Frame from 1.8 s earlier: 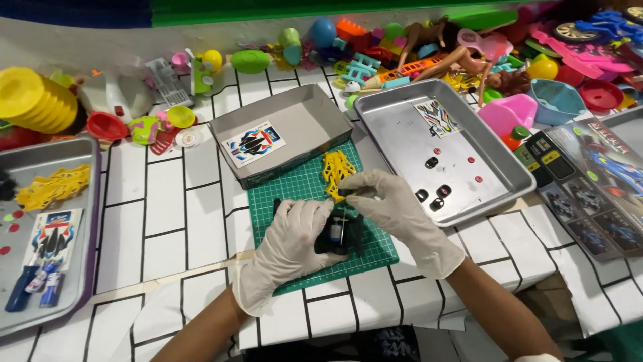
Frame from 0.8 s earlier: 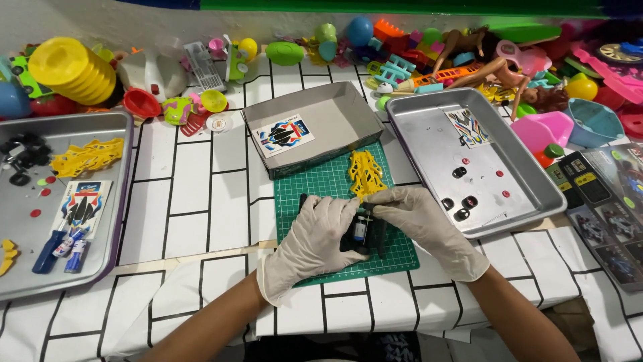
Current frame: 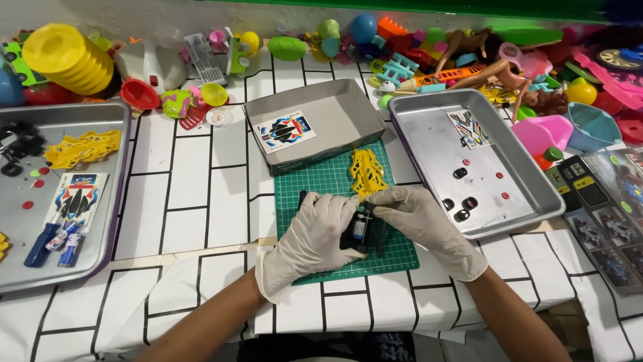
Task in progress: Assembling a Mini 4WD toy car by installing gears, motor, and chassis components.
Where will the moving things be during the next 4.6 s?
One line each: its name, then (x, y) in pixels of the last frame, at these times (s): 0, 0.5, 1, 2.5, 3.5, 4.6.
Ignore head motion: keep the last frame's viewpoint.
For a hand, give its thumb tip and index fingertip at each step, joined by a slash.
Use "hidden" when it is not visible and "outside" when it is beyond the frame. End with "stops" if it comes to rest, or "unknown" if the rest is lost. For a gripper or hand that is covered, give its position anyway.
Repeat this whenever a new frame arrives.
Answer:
black toy car chassis with motor: (356, 227) (351, 222) (354, 224) (341, 217) stops
small black toy wheel: (460, 173) (460, 173) (460, 173) (460, 173) (460, 173) (457, 186)
left hand: (364, 259)/(351, 199) (355, 251)/(350, 190) (347, 248)/(349, 189) (359, 267)/(351, 207) (373, 287)/(364, 239) (371, 281)/(364, 239)
right hand: (378, 212)/(373, 205) (364, 249)/(361, 186) (360, 244)/(361, 190) (486, 205)/(481, 187) (472, 172)/(471, 167) (461, 190)/(455, 173)

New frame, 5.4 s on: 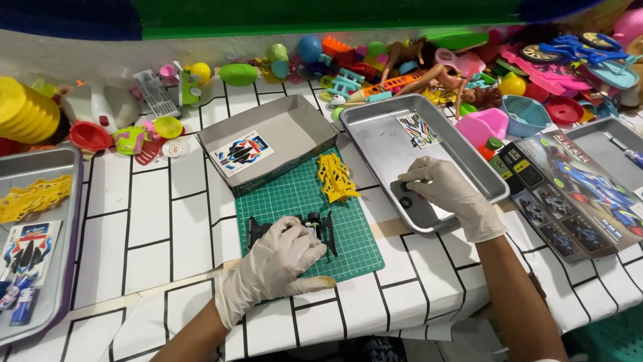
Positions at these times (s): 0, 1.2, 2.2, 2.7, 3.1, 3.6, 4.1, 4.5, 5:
right hand: (407, 187)/(398, 176) (409, 187)/(402, 182) (415, 184)/(395, 146) (419, 170)/(411, 157) (418, 202)/(408, 189) (413, 206)/(404, 194) stops

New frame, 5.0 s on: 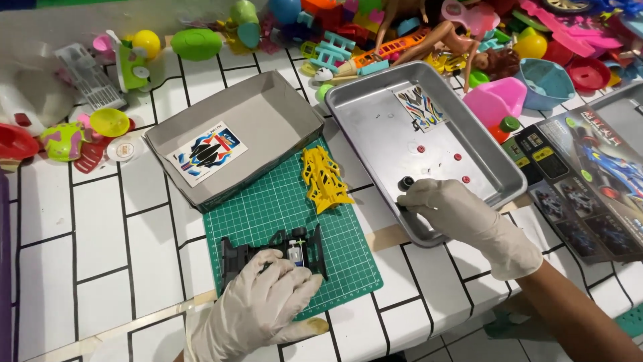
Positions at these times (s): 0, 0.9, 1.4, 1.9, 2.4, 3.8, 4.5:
gray cardboard box tray: (234, 140) (234, 140) (234, 140) (234, 140) (234, 140) (236, 126) (241, 123)
small black toy wheel: (406, 184) (404, 198) (405, 200) (405, 200) (405, 200) (449, 166) hidden
small black toy wheel: (401, 205) hidden hidden (407, 217) hidden (409, 104) (414, 84)
left hand: (324, 327)/(313, 277) (322, 327)/(314, 279) (311, 319)/(282, 259) (273, 270)/(246, 237) (268, 268)/(249, 238) (196, 195)/(194, 185) (188, 200)/(181, 186)
right hand: (414, 210)/(400, 202) (408, 210)/(393, 190) (322, 218)/(329, 187) (385, 170)/(383, 152) (419, 203)/(408, 184) (442, 176)/(435, 163) (443, 173)/(438, 156)

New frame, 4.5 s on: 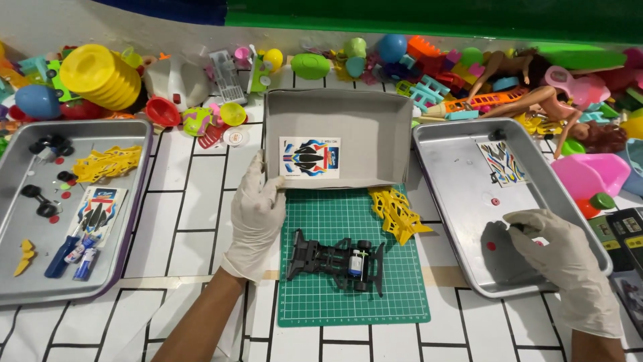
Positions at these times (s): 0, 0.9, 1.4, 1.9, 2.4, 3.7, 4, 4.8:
gray cardboard box tray: (338, 140) (319, 148) (324, 147) (334, 151) (334, 143) (332, 147) stops
small black toy wheel: hidden (494, 243) (494, 243) (494, 243) hidden hidden (355, 203) (364, 215)
thin metal axle: hidden (563, 254) (554, 263) (532, 276) hidden hidden (375, 226) hidden
left hand: (279, 191)/(278, 179) (289, 184)/(256, 153) (288, 190)/(258, 160) (292, 183)/(271, 157) (288, 172)/(264, 153) (385, 241)/(394, 218) (354, 223)/(370, 219) (367, 237)/(376, 224)
right hand: (515, 233)/(513, 215) (536, 260)/(529, 250) (527, 267)/(524, 260) (508, 293)/(504, 284) (506, 234)/(507, 226) (385, 229)/(392, 227) (385, 234)/(392, 231) (386, 239)/(383, 230)

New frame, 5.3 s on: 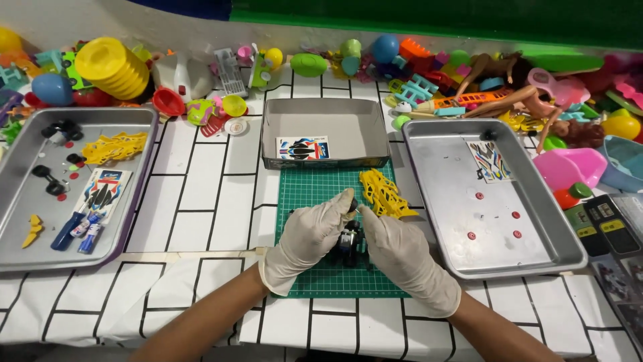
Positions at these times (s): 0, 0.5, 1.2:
left hand: (343, 216)/(349, 187) (351, 222)/(364, 193) (352, 228)/(337, 221)

